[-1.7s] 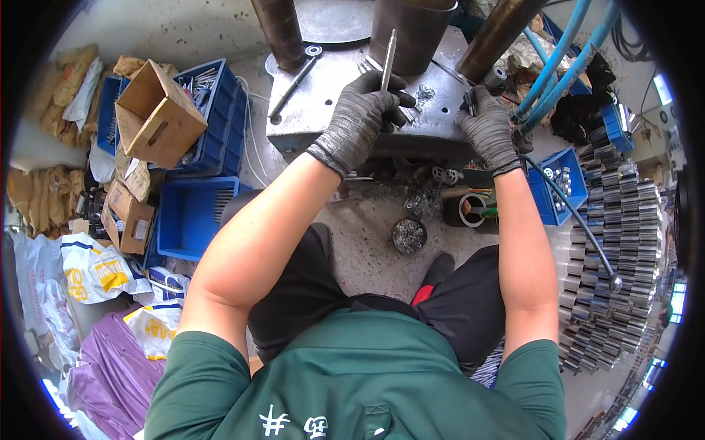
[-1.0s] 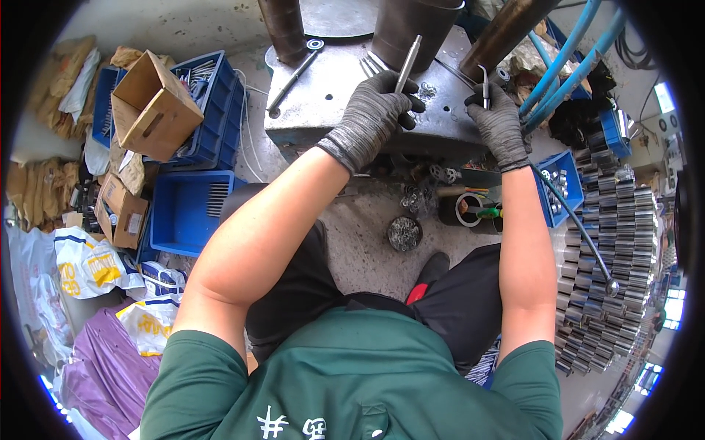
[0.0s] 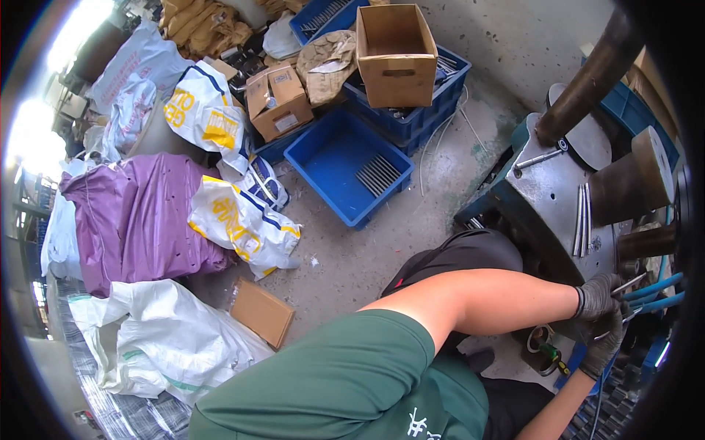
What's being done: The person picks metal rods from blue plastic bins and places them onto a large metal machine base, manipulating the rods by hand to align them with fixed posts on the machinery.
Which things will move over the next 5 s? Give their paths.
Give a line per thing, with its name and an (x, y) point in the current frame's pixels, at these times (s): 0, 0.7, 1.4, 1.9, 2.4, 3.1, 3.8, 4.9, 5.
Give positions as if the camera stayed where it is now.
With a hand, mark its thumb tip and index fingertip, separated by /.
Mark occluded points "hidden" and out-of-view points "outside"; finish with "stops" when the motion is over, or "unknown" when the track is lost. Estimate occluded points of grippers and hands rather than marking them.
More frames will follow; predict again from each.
bent-tip circlip pliers: (624, 319) (597, 318) (591, 324) (593, 319) (594, 320) (608, 330) (591, 338) (582, 292) (583, 295)
steel rod: (622, 287) (590, 264) (590, 261) (590, 259) (590, 260) (598, 275) (583, 295) (557, 254) (556, 249)
left hand: (613, 306)/(622, 294) (597, 284)/(594, 284) (595, 279)/(591, 280) (596, 274)/(593, 277) (597, 276)/(594, 277) (602, 285)/(601, 277) (582, 302)/(591, 291) (579, 263)/(579, 264) (577, 263)/(580, 265)
right hand: (616, 312)/(618, 297) (588, 333)/(610, 308) (585, 330)/(606, 308) (586, 330)/(607, 308) (588, 330)/(609, 307) (598, 336)/(609, 318) (583, 346)/(594, 324) (570, 312)/(578, 286) (571, 315)/(579, 289)

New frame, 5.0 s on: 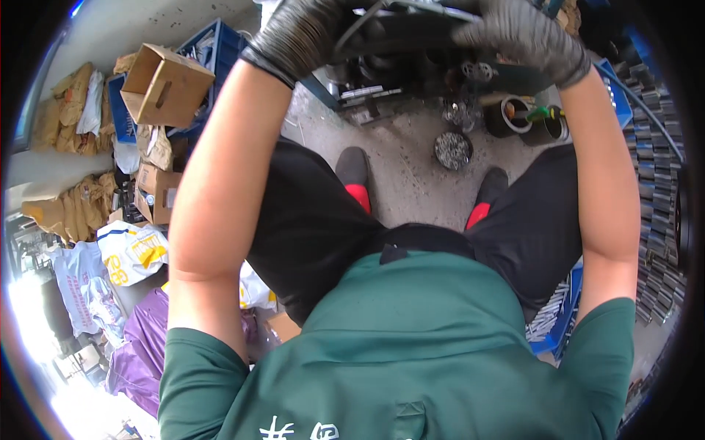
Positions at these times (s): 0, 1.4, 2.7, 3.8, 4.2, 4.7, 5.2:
bent-tip circlip pliers: (449, 12) outside (509, 32) (494, 9) (492, 15) (492, 10) (475, 15)
steel rod: (360, 22) (264, 6) (288, 3) stops
left hand: outside (262, 24)/(267, 19) (362, 0)/outside outside (462, 16)/(461, 20) outside/(447, 6) outside
right hand: (466, 41)/(442, 15) outside (511, 43)/(502, 24) (473, 18)/(479, 12) (469, 28)/(474, 22) (484, 29)/(473, 10) (496, 33)/outside

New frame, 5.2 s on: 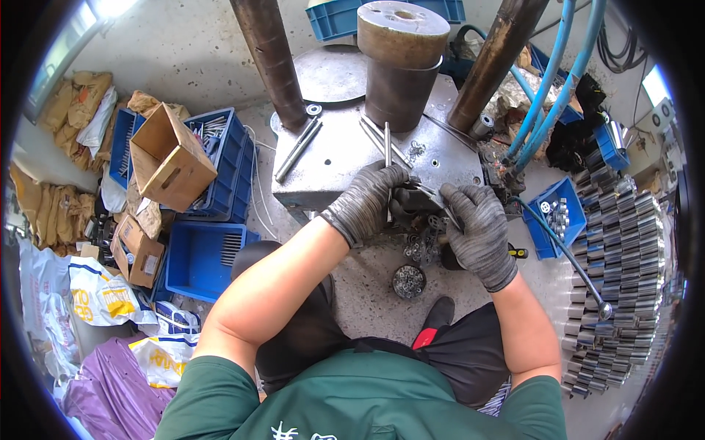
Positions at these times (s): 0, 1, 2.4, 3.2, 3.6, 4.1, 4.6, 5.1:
bent-tip circlip pliers: (444, 206) (476, 194) (442, 219) (448, 196) (438, 187) (433, 169) (451, 160) (469, 166)
steel rod: (388, 170) (414, 181) (425, 186) (391, 146) (382, 143) (376, 133) (374, 138) (371, 142)
left hand: (405, 169)/(405, 173) (408, 192)/(410, 180) (401, 199)/(422, 184) (366, 150)/(396, 140) (381, 156)/(393, 137) (376, 148)/(389, 134) (380, 156)/(392, 140) (376, 161)/(388, 143)
right hand: (456, 220)/(446, 189) (472, 207)/(469, 177) (440, 235)/(425, 204) (447, 208)/(441, 186) (447, 192)/(436, 170) (442, 176)/(437, 161) (449, 169)/(449, 151) (464, 172)/(466, 161)

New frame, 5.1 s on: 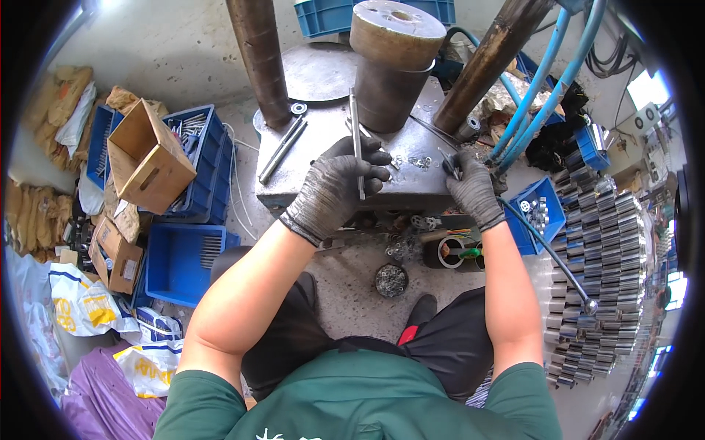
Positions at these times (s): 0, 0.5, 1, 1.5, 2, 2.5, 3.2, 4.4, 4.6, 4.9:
bent-tip circlip pliers: (453, 167) (440, 171) (424, 176) (432, 186) (440, 197) (433, 203) (469, 198) (454, 227) stops
steel rod: (357, 143) (355, 165) (395, 160) (392, 161) (374, 159) (376, 158) (408, 176) (414, 211) stops
left hand: (364, 163)/(376, 145) (364, 167)/(371, 156) (410, 186)/(406, 178) (404, 177)/(393, 186) (392, 171)/(399, 180) (395, 173)/(390, 172) (397, 186)/(405, 170) (413, 208)/(422, 206) stops
right hand: (447, 173)/(449, 162) (431, 195)/(434, 188) (400, 191)/(405, 175) (420, 188)/(417, 179) (445, 222)/(443, 182) (443, 217)/(434, 182) (469, 214)/(462, 181) (447, 248)/(441, 215) stops

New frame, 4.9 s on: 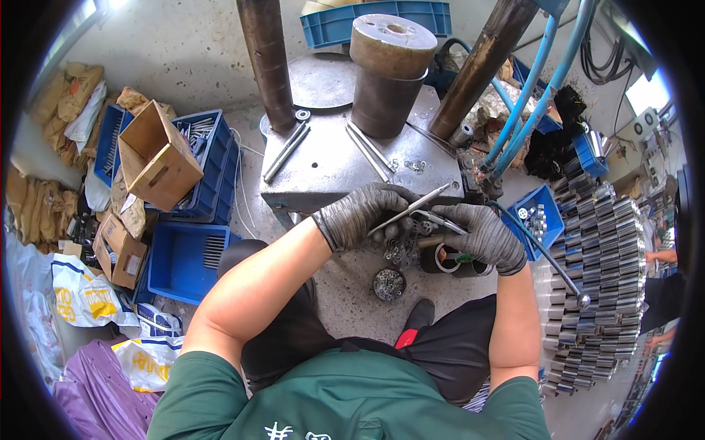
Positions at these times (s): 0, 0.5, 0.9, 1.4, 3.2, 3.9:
bent-tip circlip pliers: (449, 224) (470, 184) (481, 182) (492, 174) (499, 212) (451, 180)
steel rod: (289, 154) (289, 154) (292, 150) (252, 184) hidden hidden
steel rod: (410, 209) (362, 151) (290, 145) (252, 180) hidden hidden
steel rod: (284, 151) (284, 151) (287, 148) (246, 184) hidden hidden
left hand: (405, 207)/(419, 206) (363, 165)/(363, 157) (288, 154)/(287, 144) (257, 197)/(255, 190) (199, 289)/(201, 290) (359, 167)/(360, 152)
right hand: (441, 244)/(435, 211) (472, 208)/(458, 190) (475, 198)/(467, 183) (491, 188)/(477, 178) (493, 209)/(485, 197) (449, 186)/(447, 171)

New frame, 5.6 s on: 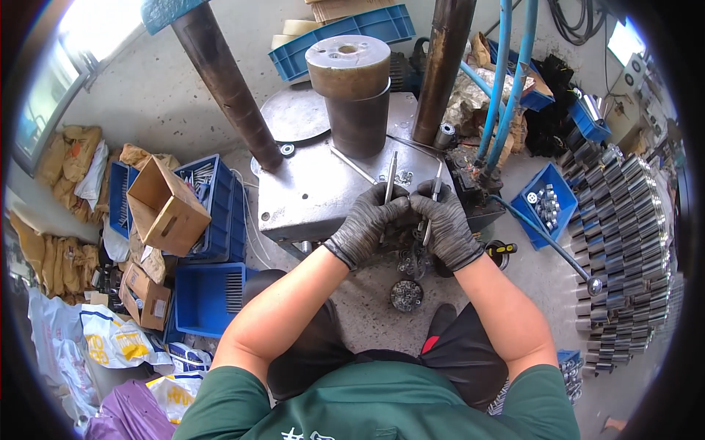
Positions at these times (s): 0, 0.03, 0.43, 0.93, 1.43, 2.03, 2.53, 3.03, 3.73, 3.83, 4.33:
bent-tip circlip pliers: (434, 198) (435, 198) (419, 200) (412, 208) (413, 209) (422, 204) (445, 198) (446, 206) (415, 225) (414, 226) (407, 222)
steel rod: (388, 196) (388, 196) (366, 189) (354, 185) (355, 185) (366, 181) (386, 191) (384, 201) (398, 203) (397, 203) (377, 185)
left hand: (408, 199)/(405, 194) (409, 199)/(406, 195) (382, 188)/(380, 188) (371, 185)/(368, 183) (373, 185)/(372, 184) (375, 191)/(378, 193) (378, 200)/(380, 192) (370, 205)/(380, 196) (378, 215)/(395, 203) (374, 216)/(395, 201) (361, 197)/(379, 183)
right hand: (413, 199)/(418, 189) (414, 198)/(418, 189) (410, 218)/(409, 194) (422, 220)/(409, 187) (422, 219)/(410, 187) (429, 212)/(417, 185) (447, 210)/(440, 186) (443, 226)/(434, 201) (416, 242)/(402, 221) (415, 242)/(401, 222) (407, 241)/(400, 220)

